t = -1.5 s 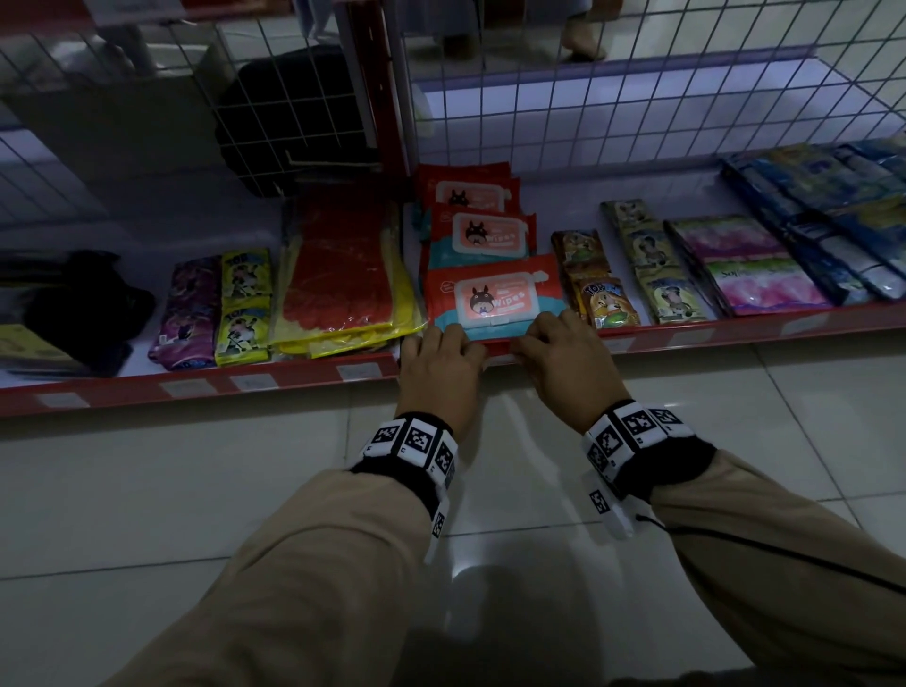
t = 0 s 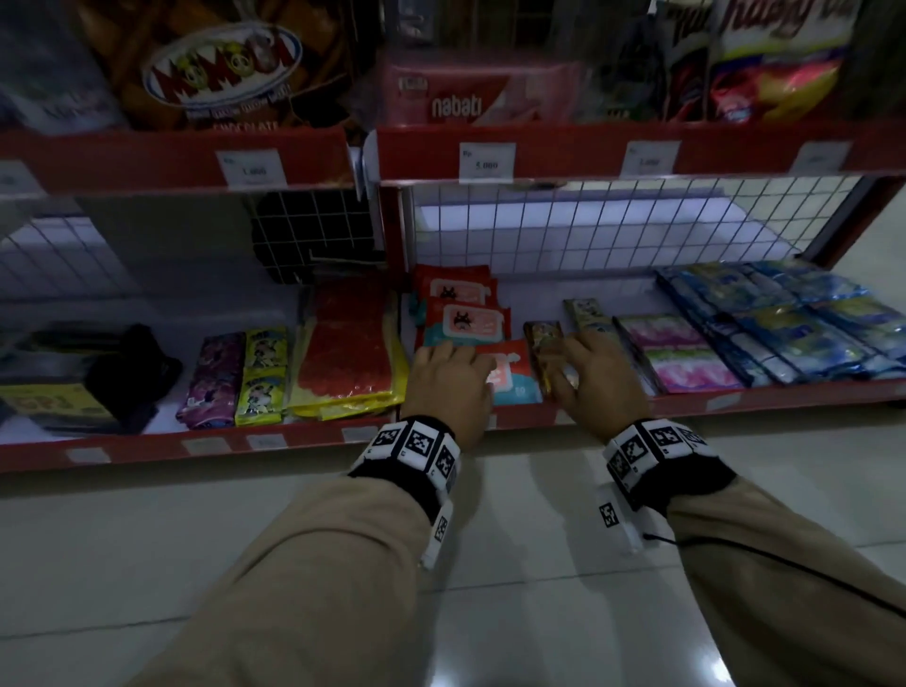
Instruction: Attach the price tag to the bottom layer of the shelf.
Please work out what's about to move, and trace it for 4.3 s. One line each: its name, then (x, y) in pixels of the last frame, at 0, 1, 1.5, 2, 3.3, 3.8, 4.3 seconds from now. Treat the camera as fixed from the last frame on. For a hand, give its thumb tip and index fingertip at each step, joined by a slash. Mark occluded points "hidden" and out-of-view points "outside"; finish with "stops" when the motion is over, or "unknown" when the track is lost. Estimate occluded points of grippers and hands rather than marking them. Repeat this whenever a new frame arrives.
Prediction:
white paper price tag: (821, 156) (821, 156) (821, 156) (821, 156) (845, 119) (843, 132) (817, 126)
left hand: (490, 376)/(489, 355) (613, 184)/(613, 164) (774, 162)/(791, 110) (766, 196)/(790, 125) (823, 151)/(800, 128) (808, 138)/(792, 138) (778, 136)/(759, 127)
right hand: (559, 364)/(556, 347) (746, 200)/(754, 183) (852, 167)/(865, 144) (842, 168)/(868, 138) (868, 115)/(866, 108) (869, 125)/(870, 97) (851, 114)/(844, 110)

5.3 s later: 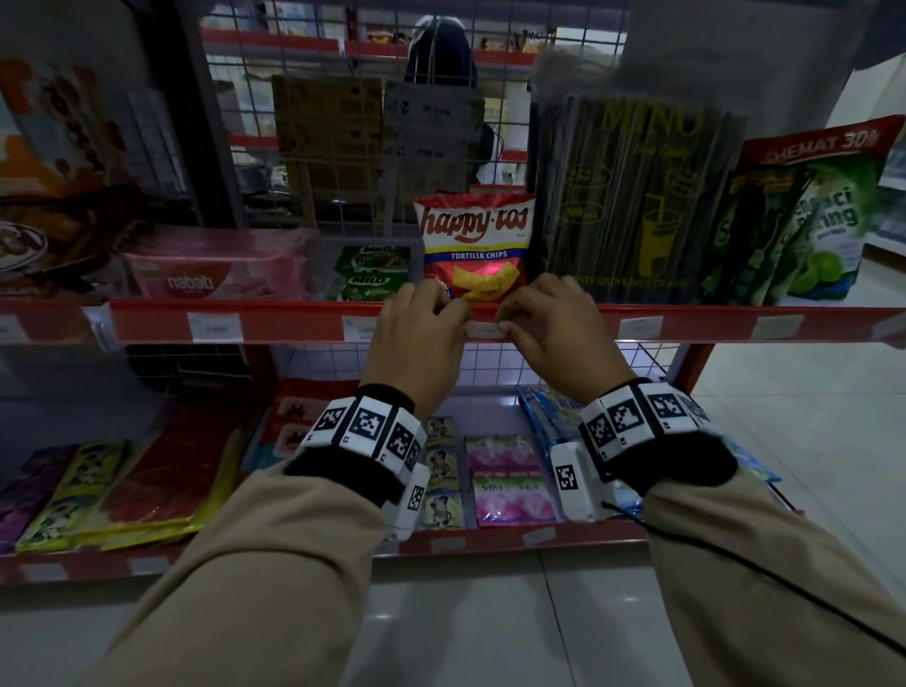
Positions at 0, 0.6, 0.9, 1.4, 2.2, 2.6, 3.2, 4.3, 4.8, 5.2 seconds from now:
white paper price tag: (640, 327) (640, 327) (640, 327) (640, 327) (640, 327) (654, 302) (639, 301) (630, 320) (627, 329) (626, 332)
left hand: (458, 327)/(453, 319) (461, 320)/(452, 322) (455, 320)/(458, 310) (563, 328)/(560, 301) (621, 349)/(613, 313) (616, 331)/(610, 311) (616, 304)/(602, 310) (620, 317)/(610, 306) (614, 317)/(605, 314) (612, 315)/(601, 315)
right hand: (501, 324)/(501, 315) (503, 325)/(501, 317) (541, 329)/(541, 316) (619, 334)/(632, 315) (652, 335)/(648, 322) (648, 306)/(645, 303) (635, 304)/(643, 297) (651, 315)/(648, 305) (650, 327)/(650, 321) (653, 326)/(651, 320)

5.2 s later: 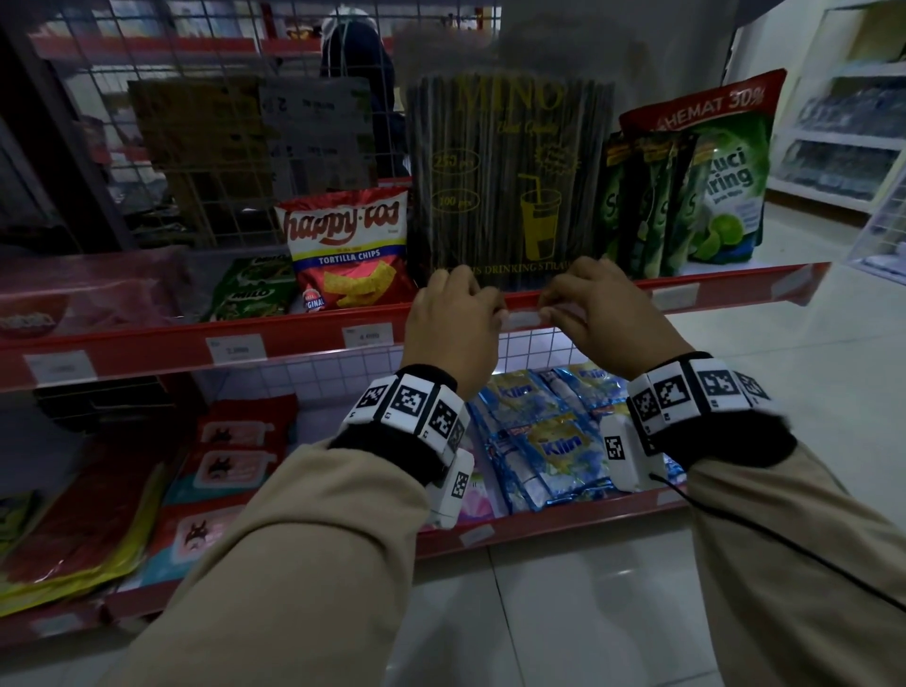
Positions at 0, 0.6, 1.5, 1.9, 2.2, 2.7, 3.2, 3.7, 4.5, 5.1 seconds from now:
white paper price tag: (477, 535) (477, 535) (477, 535) (477, 535) (477, 535) (477, 535) (477, 535) (477, 535) (460, 529) (465, 527)
left hand: (498, 305)/(491, 305) (479, 319)/(481, 312) (431, 568)/(446, 530) (431, 580)/(441, 537) (433, 584)/(443, 534) (441, 575)/(449, 538) (450, 576)/(461, 530) (451, 576)/(459, 534) (441, 537)/(439, 537) (444, 552)/(444, 525)
right hand: (543, 312)/(544, 305) (557, 308)/(553, 295) (495, 550)/(486, 531) (501, 580)/(484, 534) (498, 565)/(485, 529) (498, 557)/(486, 530) (496, 558)/(484, 533) (484, 549)/(480, 536) (459, 541)/(464, 524) (485, 522)/(479, 519)

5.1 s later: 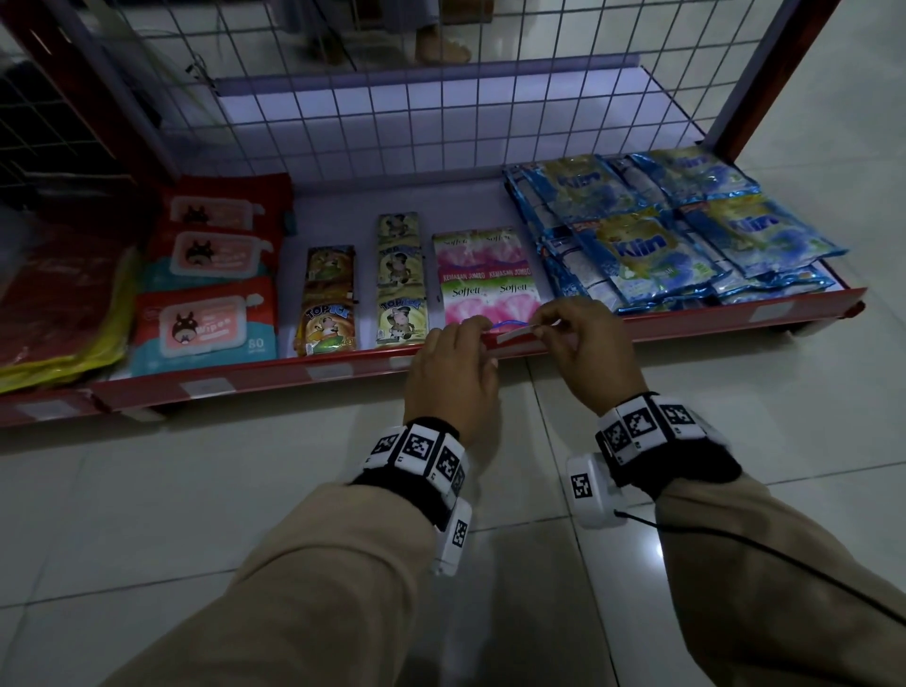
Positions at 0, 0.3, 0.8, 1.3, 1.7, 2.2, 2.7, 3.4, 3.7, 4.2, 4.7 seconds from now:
white paper price tag: (514, 334) (514, 346) (514, 351) stops
white paper price tag: (401, 363) (401, 363) (401, 363) (401, 363) (401, 363) (401, 363) (401, 363) (401, 363) (409, 336) (392, 357) (396, 363)
left hand: (490, 359)/(490, 329) (488, 356)/(491, 338) (481, 359)/(491, 339) (470, 369)/(488, 336) (394, 394)/(416, 346) (364, 408)/(383, 361) (373, 408)/(388, 360) (382, 399)/(386, 359) (382, 363)/(382, 351) (382, 366)/(377, 362) (383, 371)/(377, 367)
right hand: (542, 329)/(535, 324) (538, 347)/(532, 332) (538, 350)/(534, 344) (543, 348)/(531, 338) (496, 370)/(481, 346) (456, 387)/(439, 354) (449, 389)/(431, 356) (428, 363)/(426, 354) (427, 350)/(431, 337) (412, 355)/(411, 343) (411, 352)/(400, 323)

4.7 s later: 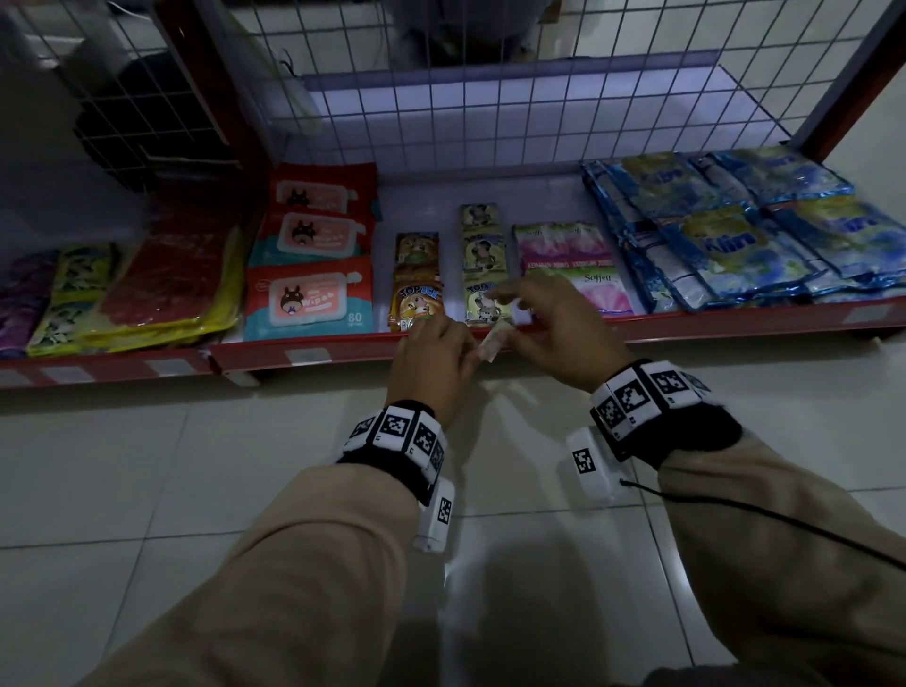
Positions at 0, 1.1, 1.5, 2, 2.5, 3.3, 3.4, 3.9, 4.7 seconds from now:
left hand: (475, 349)/(467, 345) (472, 338)/(471, 329) (473, 342)/(470, 337) (466, 343)/(468, 335) (460, 351)/(467, 338) (474, 359)/(471, 343) (487, 349)/(480, 337) (618, 50)/(595, 46) outside
right hand: (507, 331)/(497, 303) (518, 338)/(513, 330) (520, 343)/(519, 338) (524, 344)/(521, 337) (540, 350)/(520, 333) (558, 361)/(545, 338) (572, 344)/(559, 324) (697, 44)/(684, 24) outside

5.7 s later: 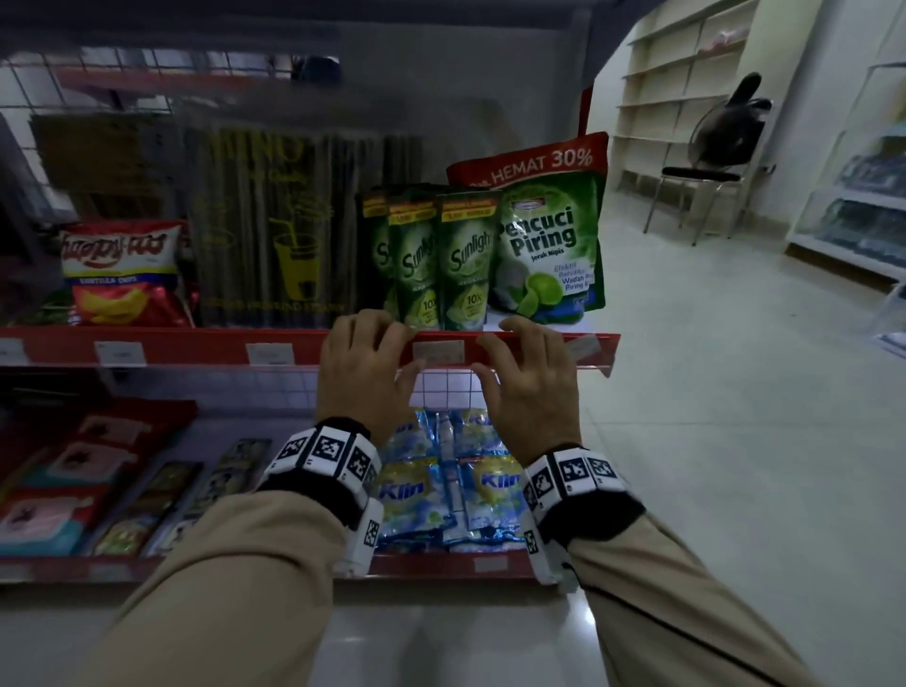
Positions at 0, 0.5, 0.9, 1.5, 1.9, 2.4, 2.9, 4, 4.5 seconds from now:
white paper price tag: (439, 353) (439, 353) (439, 353) (439, 353) (427, 335) (430, 318) (424, 344) (432, 353) (431, 358)
left hand: (419, 364)/(400, 341) (402, 380)/(409, 341) (402, 374)/(407, 346) (414, 377)/(407, 348) (405, 358)/(406, 324) (411, 333)/(406, 327) (407, 346)/(403, 338) stops
right hand: (478, 367)/(489, 342) (467, 366)/(488, 338) (456, 361)/(452, 351) (438, 365)/(442, 342) (435, 338)/(437, 334) (434, 323)/(439, 308) (433, 329)/(434, 321) (448, 354)/(448, 338) (447, 358)/(452, 345)

